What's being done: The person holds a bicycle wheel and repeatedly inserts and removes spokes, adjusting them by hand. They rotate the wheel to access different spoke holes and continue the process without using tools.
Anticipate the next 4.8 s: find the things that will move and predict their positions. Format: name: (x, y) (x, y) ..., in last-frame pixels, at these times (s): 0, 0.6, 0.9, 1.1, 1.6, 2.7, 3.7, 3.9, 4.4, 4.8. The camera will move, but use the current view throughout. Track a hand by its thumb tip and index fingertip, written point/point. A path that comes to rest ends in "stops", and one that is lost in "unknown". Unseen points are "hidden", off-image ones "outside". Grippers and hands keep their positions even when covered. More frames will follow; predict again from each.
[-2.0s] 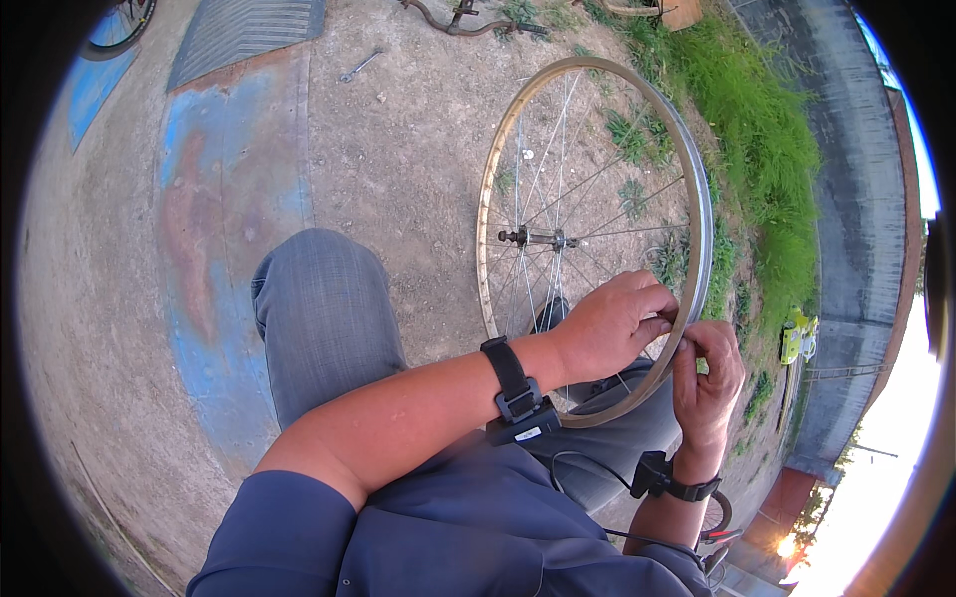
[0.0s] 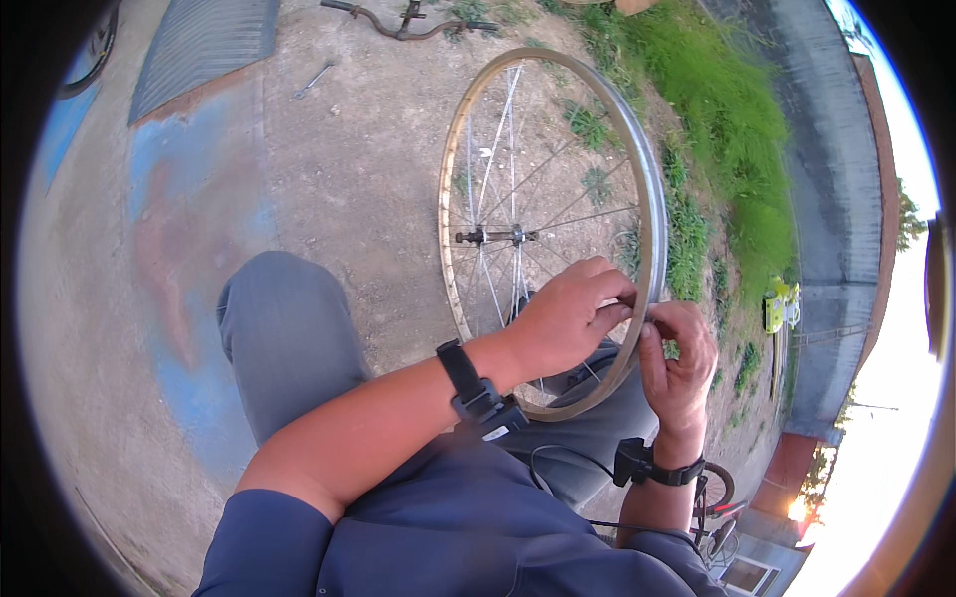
tireless spoked bicycle wheel: (545, 234) (553, 233) (576, 225) (607, 213) (741, 155) (675, 43) (476, 130) (480, 127) (532, 166) (528, 150)
left hand: (624, 315)/(630, 303) (593, 291)/(605, 276) (518, 242)/(517, 229) (481, 222)/(479, 214) (455, 204)/(439, 208) (343, 60)/(351, 107) (444, 119)/(418, 120) (472, 151)/(453, 133) (548, 309)/(559, 256) (539, 353)/(541, 318)
right hand: (647, 326)/(652, 315) (619, 314)/(639, 293) (668, 231)/(679, 212) (722, 213)/(724, 195) (907, 352)/(910, 308) (733, 292)/(737, 282) (665, 347)/(672, 332) (658, 339)/(667, 321) (574, 232)/(601, 210) (614, 155)/(626, 153)

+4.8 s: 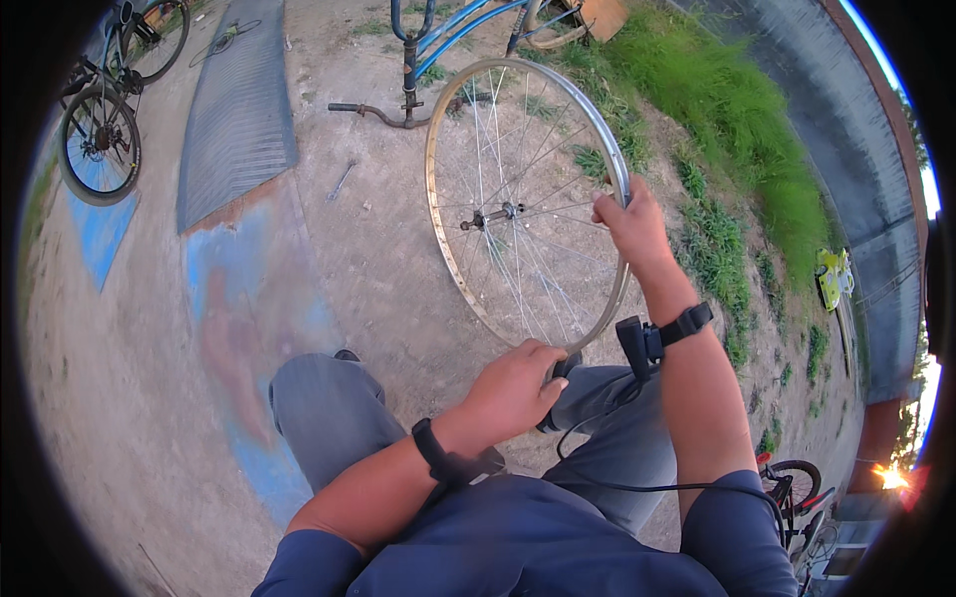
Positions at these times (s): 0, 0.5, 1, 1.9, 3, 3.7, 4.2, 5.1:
tireless spoked bicycle wheel: (521, 210) (513, 165) (506, 148) (475, 118) hidden hidden hidden hidden
left hand: (561, 384)/(560, 353) (548, 377)/(539, 361) (490, 380)/(479, 374) (271, 584)/(281, 577) unknown
right hand: (594, 193)/(609, 186) (604, 100)/(594, 119) (587, 146)/(597, 141) (502, 45)/(526, 44) unknown

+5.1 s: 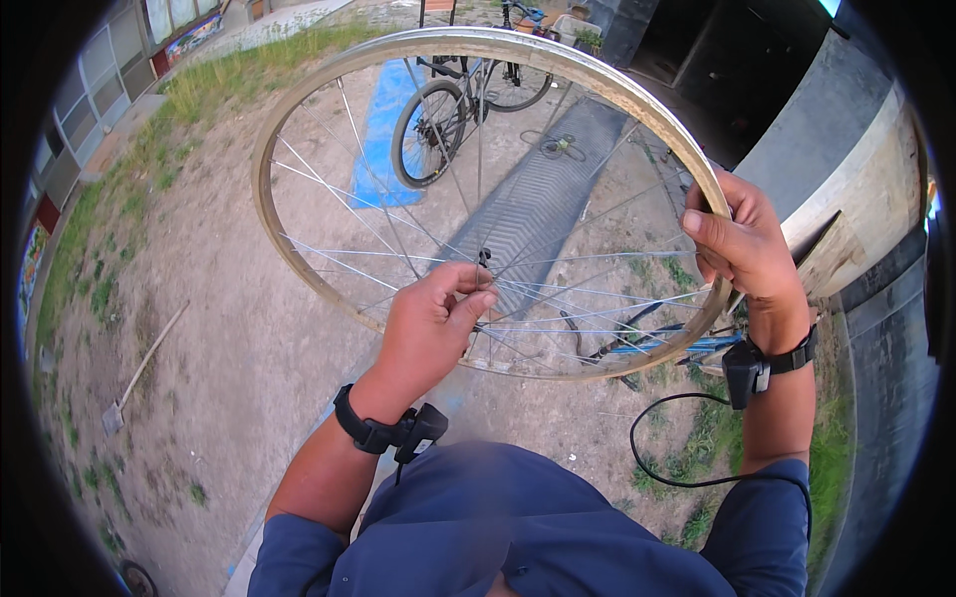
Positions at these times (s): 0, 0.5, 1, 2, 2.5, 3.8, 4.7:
tireless spoked bicycle wheel: (490, 216) (490, 207) (507, 199) (506, 202) (480, 198) (481, 180) (503, 276)
left hand: (488, 300)/(484, 283) (473, 282)/(466, 279) (474, 287)/(457, 246) (476, 266)/(475, 267) (426, 222)/(427, 226) (492, 266)/(491, 251) (419, 372)/(417, 356)
right hand: (685, 219)/(691, 222) (653, 186)/(657, 184) (601, 133)/(596, 134) (517, 86)/(533, 85) (632, 138)/(629, 131) (649, 116)/(660, 119) (563, 234)/(587, 221)

